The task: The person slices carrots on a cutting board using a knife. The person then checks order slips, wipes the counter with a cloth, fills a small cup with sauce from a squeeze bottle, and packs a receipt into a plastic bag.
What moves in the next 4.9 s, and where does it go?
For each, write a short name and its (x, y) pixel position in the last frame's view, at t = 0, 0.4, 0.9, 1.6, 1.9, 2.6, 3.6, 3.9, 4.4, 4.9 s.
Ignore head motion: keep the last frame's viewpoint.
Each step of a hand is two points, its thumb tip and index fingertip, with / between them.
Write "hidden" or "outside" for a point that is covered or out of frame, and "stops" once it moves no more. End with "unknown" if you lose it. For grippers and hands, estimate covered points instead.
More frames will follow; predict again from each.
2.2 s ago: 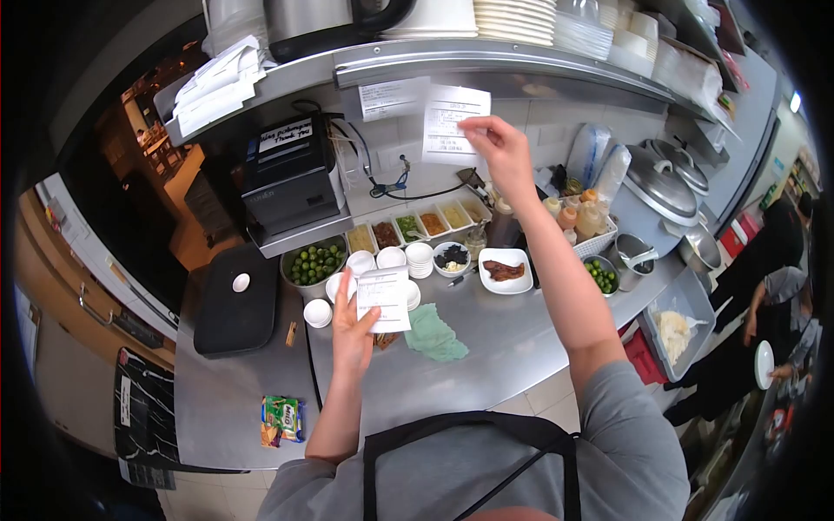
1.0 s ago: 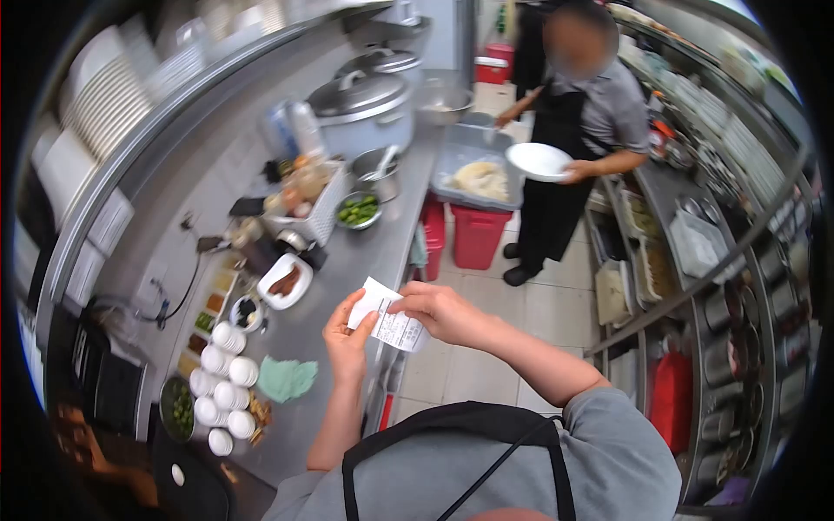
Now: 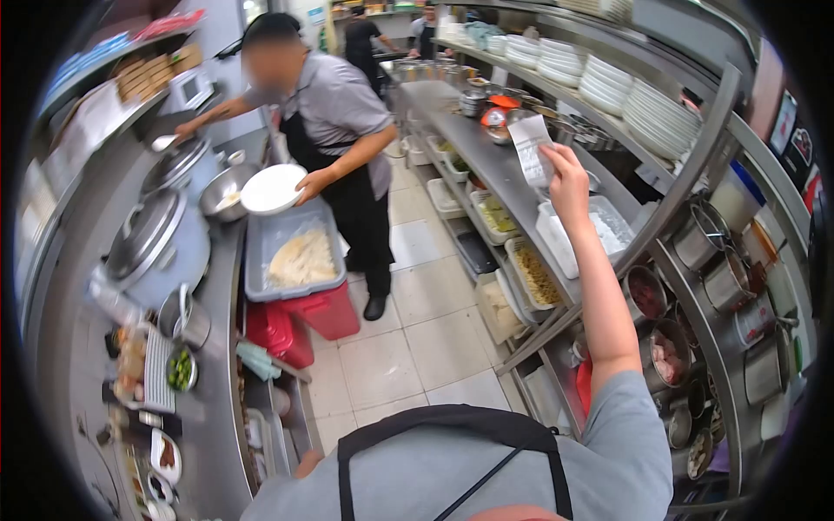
white printed order slip: (533, 150) (637, 72) (669, 76) hidden hidden hidden hidden hidden hidden hidden
green cloth: outside outside outside outside outside outside (192, 514) (186, 518) stops
small clear plastic sauce cup: hidden hidden hidden hidden hidden hidden hidden hidden (109, 362) (84, 409)
left hand: (328, 457)/(320, 450) (354, 383)/(346, 382) (373, 410)/(365, 416) (383, 517)/(382, 520) outside outside (201, 517)/(193, 513) outside outside (156, 474)/(150, 469)
right hand: (559, 168)/(545, 147) (645, 85)/(643, 74) (676, 76)/(684, 75) outside unknown

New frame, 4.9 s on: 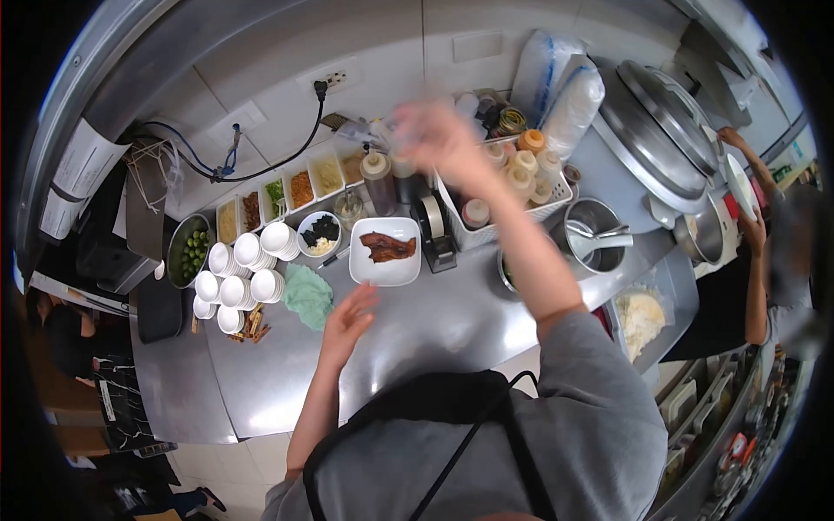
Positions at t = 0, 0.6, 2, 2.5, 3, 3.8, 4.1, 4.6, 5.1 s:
small clear plastic sauce cup: (395, 132) (310, 352) (308, 346) (314, 348) (308, 358) (326, 352) (328, 356) (329, 354) (335, 341)
small clear plastic lid: (383, 132) (273, 359) hidden hidden hidden hidden hidden (323, 344) (332, 340)
squeeze bottle of brown sauce: (519, 180) (516, 180) (390, 286) (404, 279) (422, 249) (511, 189) stops
left hand: (371, 313)/(365, 283) (283, 354)/(300, 335) (269, 351)/(300, 331) (275, 351)/(307, 333) (267, 364)/(301, 338) (292, 357)/(316, 333) (297, 363)/(320, 337) (310, 345)/(325, 342) (320, 346)/(325, 332)
right hand: (404, 154)/(401, 117) (496, 202)/(525, 170) (378, 311)/(312, 324) (384, 312)/(323, 323) (416, 310)/(402, 237) (405, 268)/(424, 216) (327, 381)/(309, 328) (326, 371)/(308, 328) (320, 341)/(327, 323)

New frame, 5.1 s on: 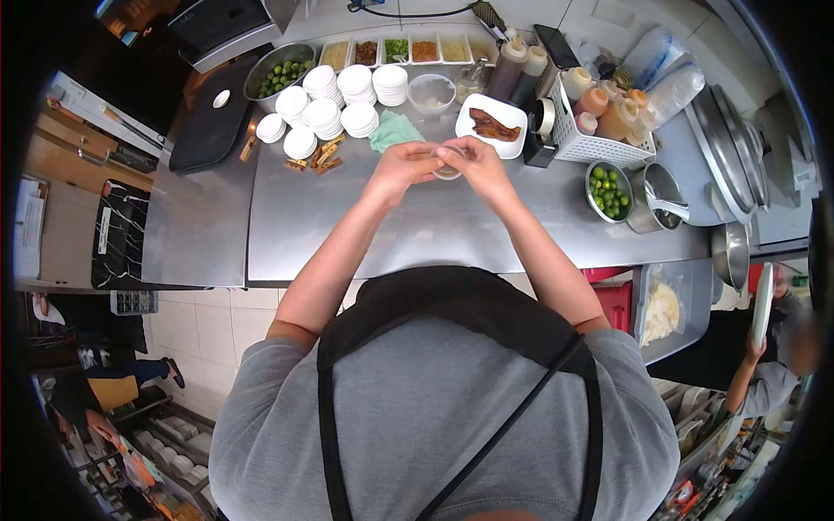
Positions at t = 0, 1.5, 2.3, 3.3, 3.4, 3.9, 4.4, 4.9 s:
green cloth: (395, 130) (524, 210) (319, 202) (453, 172) stops
small clear plastic sauce cup: (448, 164) (259, 239) (291, 245) (392, 188) stops
clear plastic bag: hidden hidden hidden (694, 76) (701, 73) (709, 63) (685, 30) (429, 118)
left hand: (441, 155)/(443, 150) (249, 243)/(251, 238) (282, 242)/(282, 235) (381, 178)/(376, 171) (384, 173)/(380, 166) (363, 171)/(359, 164) (388, 156)/(381, 141) (430, 155)/(430, 132)
right hand: (439, 153)/(443, 148) (505, 240)/(515, 213) (326, 245)/(321, 211) (701, 75)/(700, 73) (707, 70)/(707, 69) (721, 54)/(722, 54) (693, 5)/(695, 7) (476, 68)/(443, 56)

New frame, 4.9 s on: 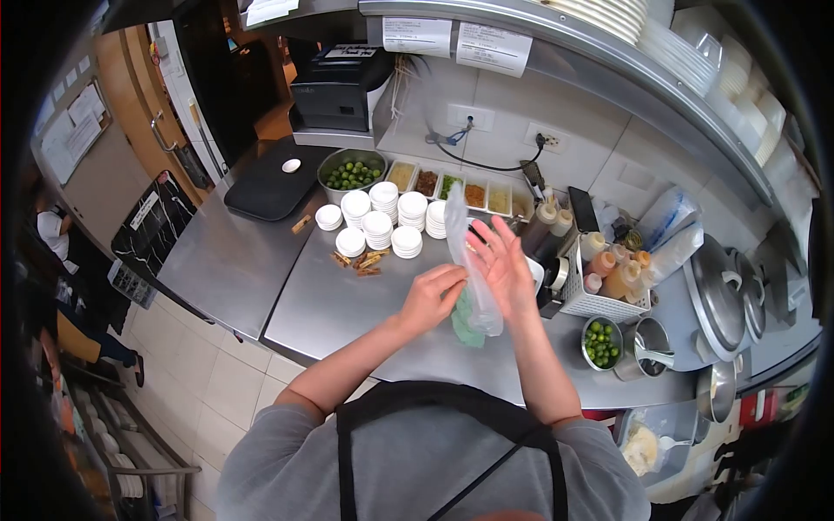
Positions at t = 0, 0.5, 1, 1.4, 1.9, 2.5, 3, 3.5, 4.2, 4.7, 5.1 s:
small clear plastic sauce cup: (418, 309) (418, 309) (418, 309) (418, 309) (418, 295) (416, 289) (420, 303) (424, 316) (406, 321) (414, 312) hidden
clear plastic bag: (472, 267) (429, 299) (411, 275) (356, 270) (366, 284) (413, 283) (427, 308) (427, 310) (410, 315) (420, 309) (430, 289)
left hand: (464, 294)/(469, 277) (429, 302)/(422, 292) (411, 297)/(407, 295) (330, 276)/(337, 267) (352, 290)/(358, 279) (429, 322)/(443, 299) (417, 324)/(430, 297) (430, 345)/(410, 289) (426, 327)/(423, 314) (422, 324)/(422, 315) (427, 319)/(426, 306)
right hand: (515, 239)/(494, 221) (441, 279)/(447, 258) (441, 284)/(440, 264) (403, 295)/(407, 283) (420, 294)/(424, 285) (412, 285)/(411, 276) (417, 316)/(407, 308) (441, 321)/(435, 305) (425, 315)/(424, 307) (422, 295)/(428, 288) (406, 311)/(405, 299)

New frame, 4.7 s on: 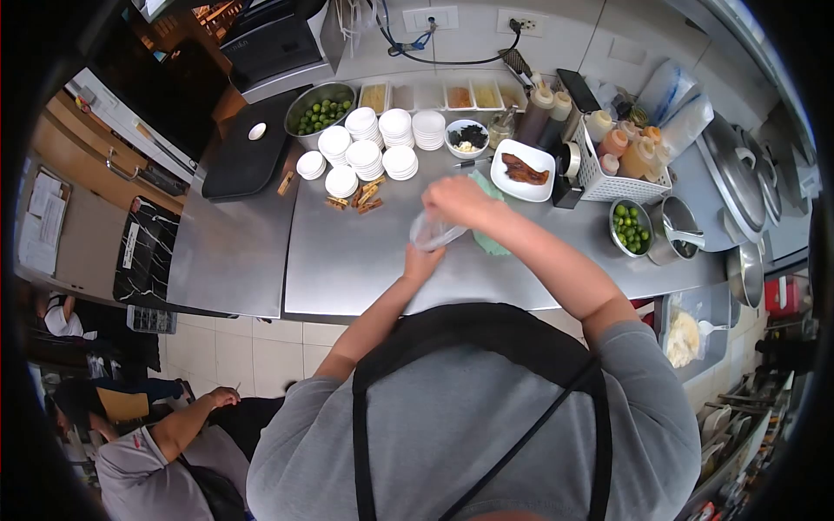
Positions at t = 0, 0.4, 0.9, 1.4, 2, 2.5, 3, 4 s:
small clear plastic sauce cup: (429, 234) hidden hidden hidden hidden (458, 231) (412, 213) (409, 232)
clear plastic bag: (435, 229) (439, 204) (449, 255) (460, 218) (444, 224) (453, 222) (411, 206) (413, 204)
left hand: (442, 245)/(439, 235) (445, 238)/(440, 224) (430, 259)/(428, 247) (441, 242)/(438, 231) (443, 220)/(437, 219) (457, 228)/(454, 214) (419, 198)/(413, 182) (410, 220)/(403, 211)
right hand: (433, 213)/(437, 204) (421, 236)/(415, 222) (471, 256)/(476, 254) (494, 200)/(488, 191) (453, 222)/(452, 216) (463, 190)/(457, 189) (434, 202)/(426, 185) (450, 56)/(454, 45)

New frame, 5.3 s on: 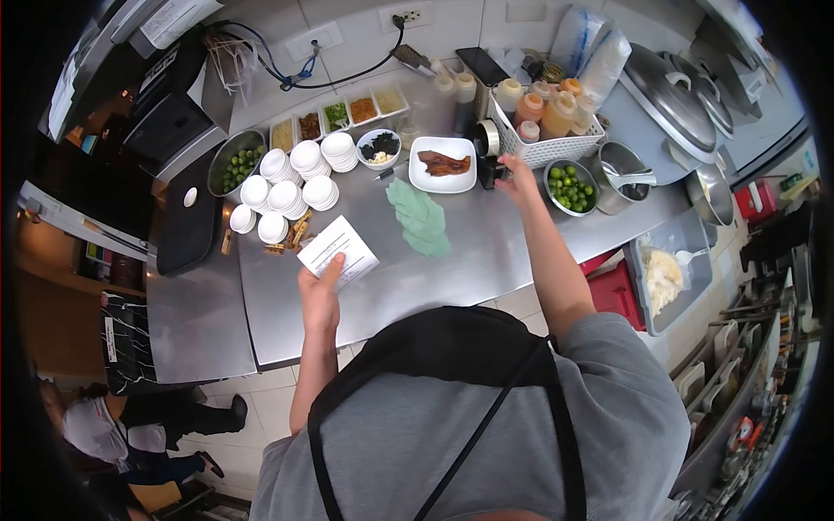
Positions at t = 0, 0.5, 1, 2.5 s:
white printed order slip: (339, 251) (347, 254) (359, 265) (301, 267)
clear plastic bag: (308, 244) (308, 244) (308, 244) (316, 279)
left hand: (340, 255)/(336, 241) (331, 248)/(341, 242) (355, 251)/(369, 246) (311, 255)/(295, 242)
right hand: (506, 155)/(500, 158) (487, 192)/(488, 200) (360, 237)/(357, 226) (312, 250)/(314, 246)

